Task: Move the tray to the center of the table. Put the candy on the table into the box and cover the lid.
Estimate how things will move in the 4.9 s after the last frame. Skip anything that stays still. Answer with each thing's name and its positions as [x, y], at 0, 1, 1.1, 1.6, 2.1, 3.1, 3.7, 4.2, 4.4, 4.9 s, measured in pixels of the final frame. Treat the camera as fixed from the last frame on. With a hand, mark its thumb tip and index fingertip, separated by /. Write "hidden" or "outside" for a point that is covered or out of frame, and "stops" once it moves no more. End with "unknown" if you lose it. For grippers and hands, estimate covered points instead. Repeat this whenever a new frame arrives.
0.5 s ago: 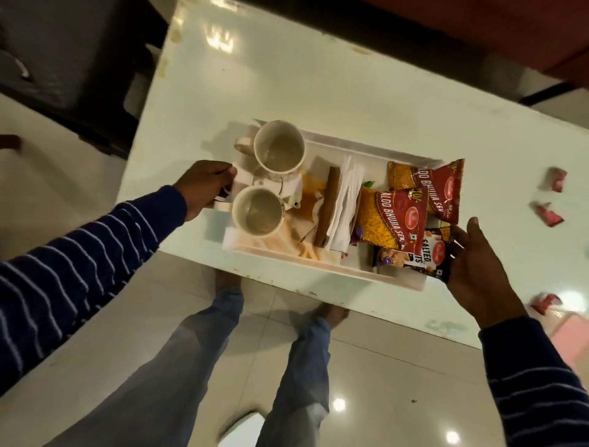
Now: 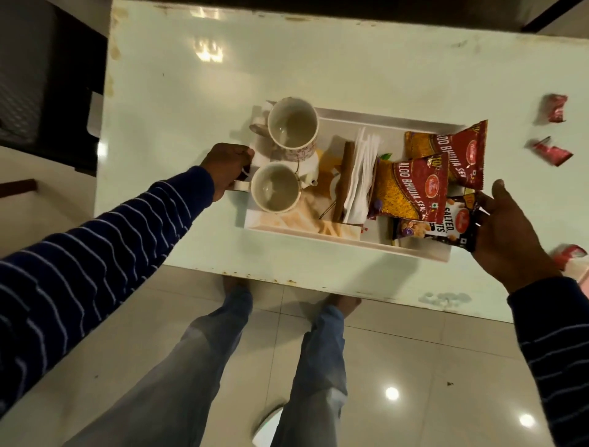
white serving tray with mugs and snacks: [354, 182] [371, 170] [376, 170] [368, 171] stops
clear plastic box: [578, 275] [578, 275] [578, 275] [578, 275] [578, 275] outside [563, 329] [520, 302] [505, 296] [506, 285]
pink box lid: [585, 286] [585, 286] [585, 286] [585, 286] [585, 286] outside outside outside outside outside
left hand: [252, 154]/[254, 163] [265, 147]/[266, 157] [269, 146]/[270, 156] [241, 156]/[253, 169] [353, 298]/[357, 306] [538, 359]/[526, 307] outside/[568, 286] [553, 352]/[517, 264] [534, 345]/[500, 258] [535, 329]/[498, 250]
right hand: [496, 182]/[458, 189] [509, 165]/[469, 174] [513, 167]/[473, 173] [523, 201]/[508, 197] outside [573, 312]/outside outside outside outside [574, 278]/[562, 253]

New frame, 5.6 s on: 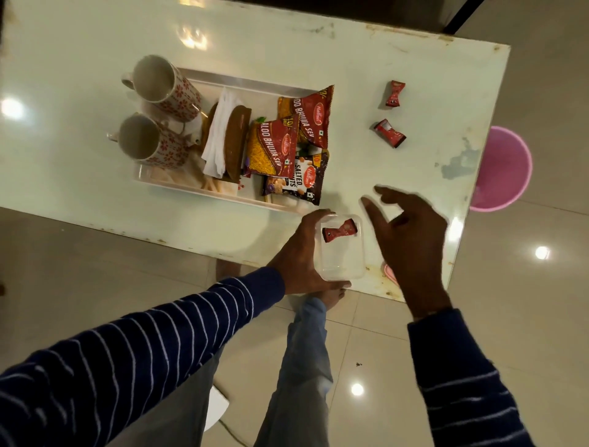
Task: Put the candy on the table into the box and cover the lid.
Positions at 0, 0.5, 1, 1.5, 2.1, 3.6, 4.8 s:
clear plastic box: [340, 247] [339, 246] [349, 241] [355, 244] [341, 235] [349, 253] [362, 234]
pink box lid: [390, 272] [390, 272] [390, 272] [390, 272] [390, 272] [377, 237] [375, 225]
red wrapped candy: [340, 230] [339, 230] [350, 225] [355, 229] [342, 220] [349, 235] hidden
red wrapped candy: [389, 134] [389, 143] [349, 246] [354, 250] [340, 241] [348, 250] hidden
red wrapped candy: [395, 93] [395, 93] [395, 93] [395, 93] [373, 222] [346, 267] hidden
left hand: [348, 280]/[329, 214] [347, 279]/[327, 214] [360, 273]/[340, 207] [363, 273]/[344, 212] [350, 265]/[335, 201] [358, 280]/[341, 218] [374, 268]/[370, 194]
right hand: [367, 197]/[379, 184] [387, 177]/[387, 163] [368, 251]/[363, 245] [387, 131]/[389, 102] [389, 246]/[386, 239] [373, 251]/[369, 238] [408, 222]/[386, 216]

